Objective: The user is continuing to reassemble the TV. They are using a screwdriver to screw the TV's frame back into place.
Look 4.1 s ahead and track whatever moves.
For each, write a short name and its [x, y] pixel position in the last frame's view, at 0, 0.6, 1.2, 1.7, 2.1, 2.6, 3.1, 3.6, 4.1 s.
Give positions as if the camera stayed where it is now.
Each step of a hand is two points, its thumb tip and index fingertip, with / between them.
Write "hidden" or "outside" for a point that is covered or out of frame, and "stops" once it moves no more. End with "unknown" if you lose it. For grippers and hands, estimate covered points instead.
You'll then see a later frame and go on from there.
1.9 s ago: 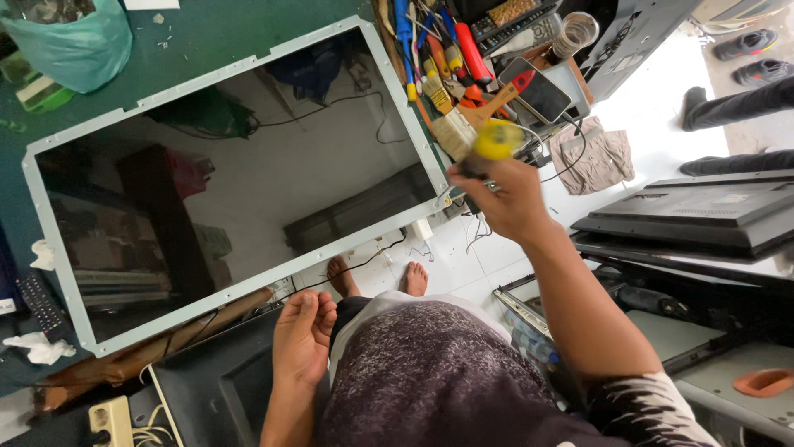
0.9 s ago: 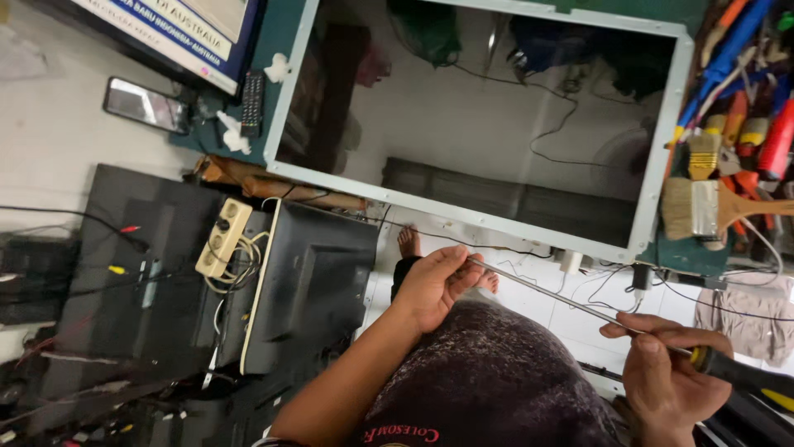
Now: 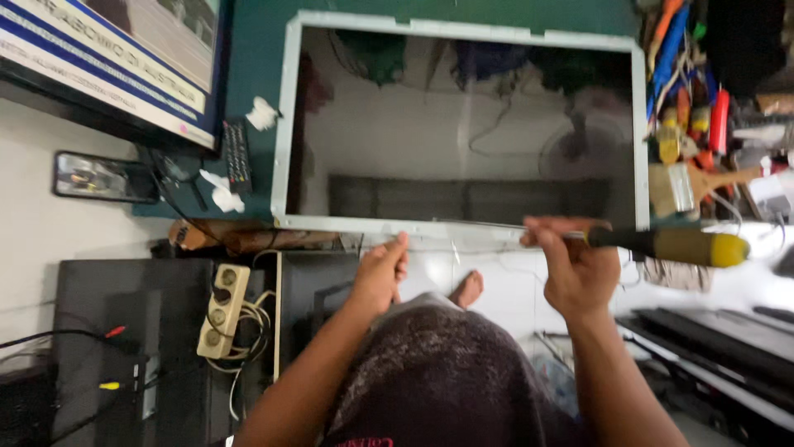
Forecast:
long screwdriver with yellow and black handle: [615, 238] [508, 207] [501, 200] [481, 200] [471, 190] [474, 198] [465, 184] [542, 214] [666, 353]
left hand: [406, 238]/[408, 262] [388, 228]/[377, 237] [388, 228]/[377, 235] [387, 229]/[378, 237] [387, 230]/[378, 238] [376, 273]/[382, 250] [369, 274]/[375, 258] [378, 265]/[381, 263] [428, 265]/[434, 270]
right hand: [540, 241]/[545, 234] [463, 219]/[459, 216] [458, 214]/[452, 213] [443, 218]/[443, 210] [436, 217]/[435, 206] [432, 216]/[438, 204] [432, 211]/[433, 201] [480, 226]/[487, 213] [605, 333]/[618, 338]

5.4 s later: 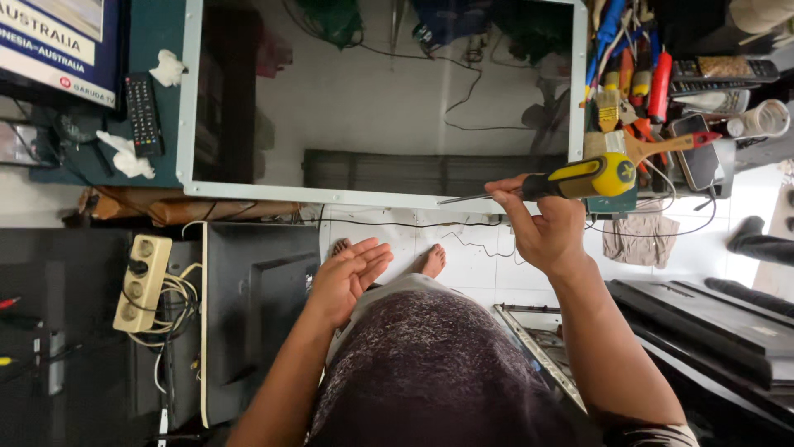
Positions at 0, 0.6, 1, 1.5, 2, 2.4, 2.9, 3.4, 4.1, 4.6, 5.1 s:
long screwdriver with yellow and black handle: [552, 185] [535, 176] [532, 182] [532, 177] [501, 174] [502, 171] [495, 186] [480, 180] [557, 172] [508, 219] [347, 181]
left hand: [368, 271]/[377, 249] [359, 270]/[369, 243] [356, 265]/[367, 240] [356, 258]/[369, 237] [356, 258]/[367, 239] [354, 252]/[366, 242] [360, 254]/[373, 245] [372, 252]/[370, 253] [359, 257]/[359, 255] [319, 235]/[326, 235] [246, 229]/[251, 227]
right hand: [496, 196]/[496, 192] [487, 194]/[488, 189] [485, 196]/[486, 190] [485, 193]/[486, 187] [464, 197]/[468, 189] [467, 196]/[468, 185] [457, 204]/[468, 189] [461, 203]/[464, 196] [500, 191]/[511, 181] [452, 227]/[467, 225] [302, 216]/[308, 196]

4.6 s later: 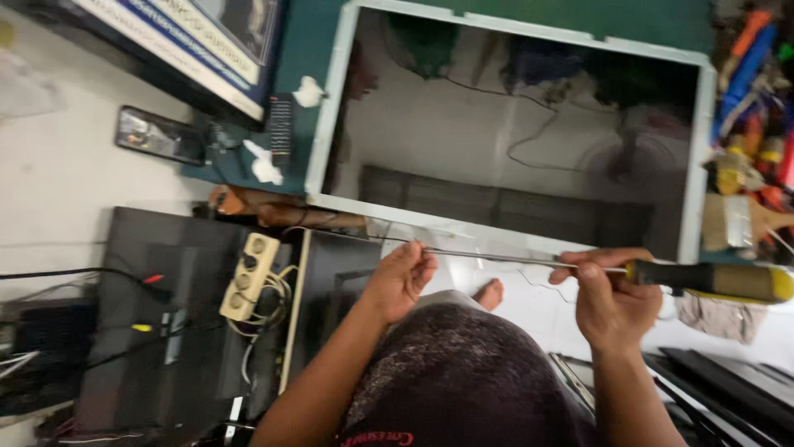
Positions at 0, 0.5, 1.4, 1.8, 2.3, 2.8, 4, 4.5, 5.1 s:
long screwdriver with yellow and black handle: [651, 273] [507, 217] [356, 111] [320, 101] [345, 94] [311, 108] [286, 120] [279, 126] [287, 126]
left hand: [419, 255]/[424, 256] [355, 240]/[358, 239] [317, 200]/[324, 199] [313, 196]/[319, 192] [321, 211]/[320, 198] [332, 205]/[324, 196] [332, 199]/[329, 192] [318, 196]/[315, 186] [327, 194]/[321, 192]
right hand: [586, 272]/[599, 272] [448, 242]/[460, 225] [315, 162]/[323, 149] [294, 152]/[296, 144] [313, 152]/[319, 139] [299, 162]/[299, 151] [292, 162]/[298, 152] [280, 171]/[296, 157] [286, 172]/[305, 167]

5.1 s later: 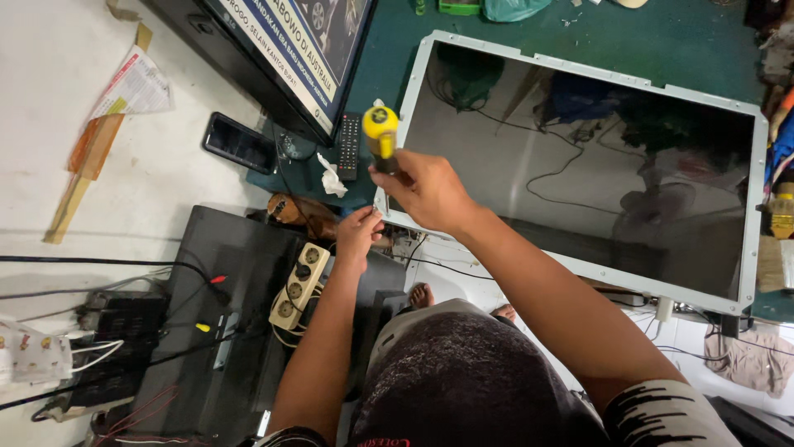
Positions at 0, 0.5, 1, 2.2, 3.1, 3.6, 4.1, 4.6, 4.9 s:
long screwdriver with yellow and black handle: [383, 147] [384, 151] [374, 156] outside hidden hidden outside outside outside
left hand: [385, 214]/[375, 212] [382, 215]/[372, 213] [384, 215]/[371, 209] [497, 249]/[461, 258] [632, 283]/[626, 274] [580, 44]/[582, 41] [568, 53]/[556, 52] [673, 197]/[674, 197] [677, 265]/[678, 268]
right hand: [377, 189]/[394, 186] [374, 188]/[386, 183] [374, 190]/[385, 183] outside unknown

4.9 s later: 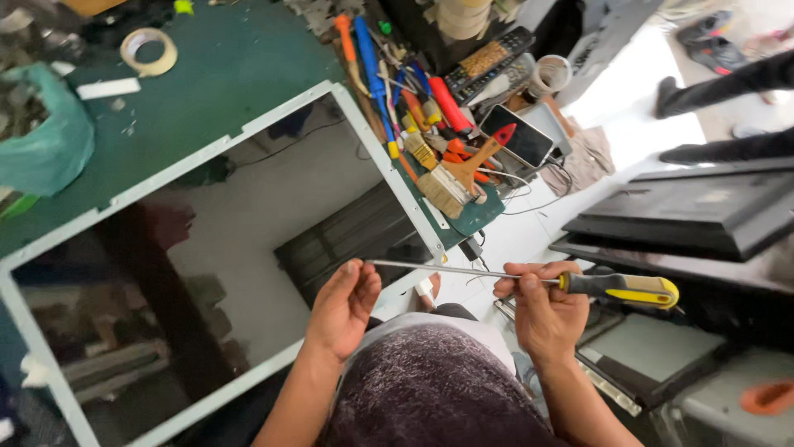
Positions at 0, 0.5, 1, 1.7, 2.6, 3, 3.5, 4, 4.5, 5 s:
long screwdriver with yellow and black handle: [581, 283] [612, 269] [599, 212] [574, 204] [501, 122] [468, 140] [456, 142] [452, 143] [450, 143] [445, 142]
left hand: [355, 275]/[362, 271] [394, 260]/[396, 258] [388, 223]/[394, 221] [372, 202]/[377, 196] [418, 232]/[419, 202] [418, 233]/[419, 211] [417, 231]/[418, 210] [415, 228]/[416, 210] [422, 213]/[417, 209] [419, 213]/[416, 209]
right hand: [530, 286]/[544, 286] [561, 272]/[578, 272] [515, 222]/[525, 225] [507, 210]/[529, 204] [458, 158]/[472, 152] [440, 175]/[447, 166] [434, 180]/[444, 169] stops

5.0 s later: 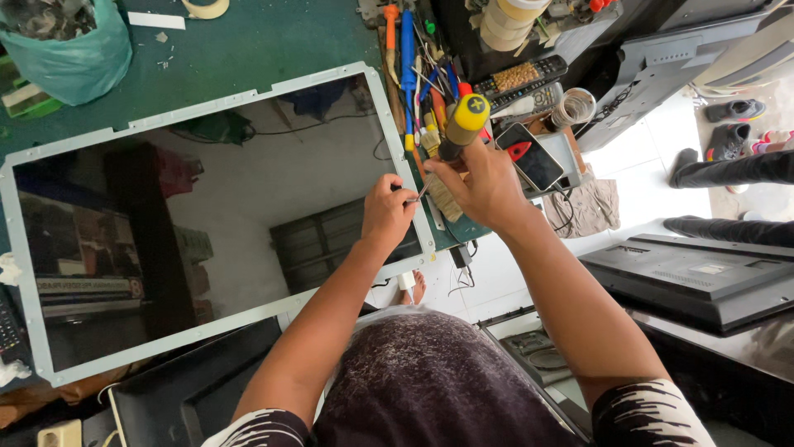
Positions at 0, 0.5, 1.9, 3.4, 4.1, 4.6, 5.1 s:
long screwdriver with yellow and black handle: [457, 137] [449, 133] [447, 129] [524, 171] [545, 183] [555, 190] [562, 194]
left hand: [418, 208]/[415, 203] [420, 225]/[412, 203] [438, 257]/[403, 204] [192, 73]/[183, 69] [179, 59]/[180, 63] [155, 51]/[160, 54] [163, 60]/[166, 64]
right hand: [435, 172]/[452, 165] [428, 171]/[442, 170] [426, 169]/[435, 161] [495, 184]/[495, 181] [531, 174]/[531, 179] [523, 198]/[524, 198] [528, 198]/[530, 204]

